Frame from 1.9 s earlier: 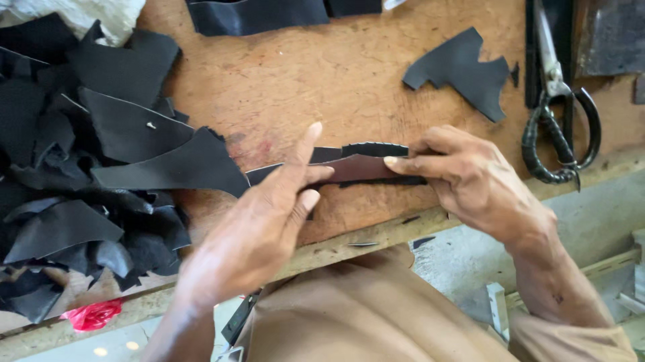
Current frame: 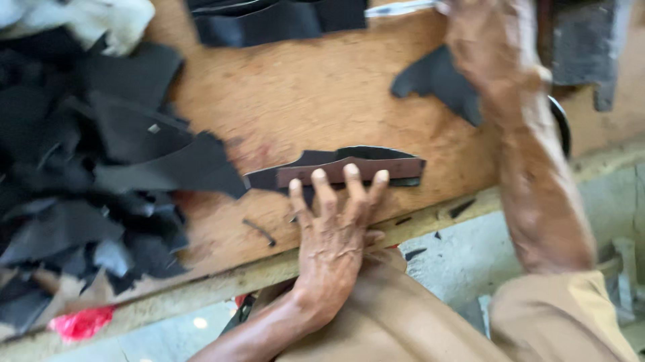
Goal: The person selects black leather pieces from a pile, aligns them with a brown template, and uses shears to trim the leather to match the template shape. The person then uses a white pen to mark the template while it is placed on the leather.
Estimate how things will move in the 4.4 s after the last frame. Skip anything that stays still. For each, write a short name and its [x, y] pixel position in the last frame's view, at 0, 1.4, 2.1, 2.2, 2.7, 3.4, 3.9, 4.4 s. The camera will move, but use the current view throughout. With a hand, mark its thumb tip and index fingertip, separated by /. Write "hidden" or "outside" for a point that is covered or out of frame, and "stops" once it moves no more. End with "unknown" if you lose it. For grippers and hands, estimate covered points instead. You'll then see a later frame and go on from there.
white pen: [405, 8] [337, 170] [333, 178] [340, 167] [346, 166] [365, 155] [490, 158] [477, 168]
left hand: [378, 230]/[381, 175] [382, 226]/[370, 173] [384, 228]/[376, 180] [383, 225]/[375, 174] [384, 225]/[374, 173] [376, 232]/[377, 187] [383, 229]/[393, 169] [383, 229]/[394, 171]
right hand: [453, 6]/outside [302, 180]/[306, 166] [302, 181]/[308, 168] [305, 180]/[310, 168] [310, 172]/[314, 163] [330, 166]/[334, 158] [433, 160]/[444, 151] [425, 164]/[431, 158]

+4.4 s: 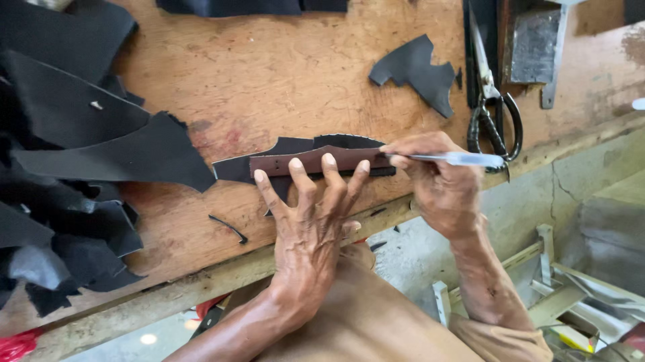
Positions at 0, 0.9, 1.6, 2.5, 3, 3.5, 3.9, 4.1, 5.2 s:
white pen: [446, 158] [443, 166] [478, 139] [460, 141] [444, 147] [449, 141] [431, 138] [403, 137] [401, 136]
right hand: [395, 156]/[401, 149] [392, 165]/[397, 156] [428, 139]/[439, 134] [410, 146]/[420, 137] [399, 147]/[408, 138] [398, 143]/[405, 134] [385, 145]/[390, 134] [364, 152]/[366, 144] [356, 147]/[360, 140]

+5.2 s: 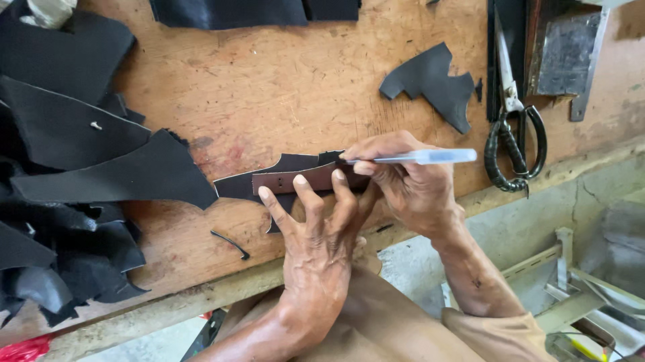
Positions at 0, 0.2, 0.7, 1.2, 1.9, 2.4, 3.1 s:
white pen: [413, 157] [409, 163] [453, 168] [463, 167] [443, 166] [398, 151] [386, 165]
left hand: [352, 235]/[374, 179] [344, 235]/[375, 181] [349, 238]/[376, 180] [356, 238]/[376, 179] [345, 238]/[377, 179] [335, 240]/[363, 181] [338, 240]/[361, 181]
right hand: [365, 166]/[369, 159] [367, 164]/[370, 160] [394, 169]/[390, 159] [405, 172]/[414, 165] [391, 171]/[397, 162] [348, 163]/[353, 156] [340, 173]/[347, 160]

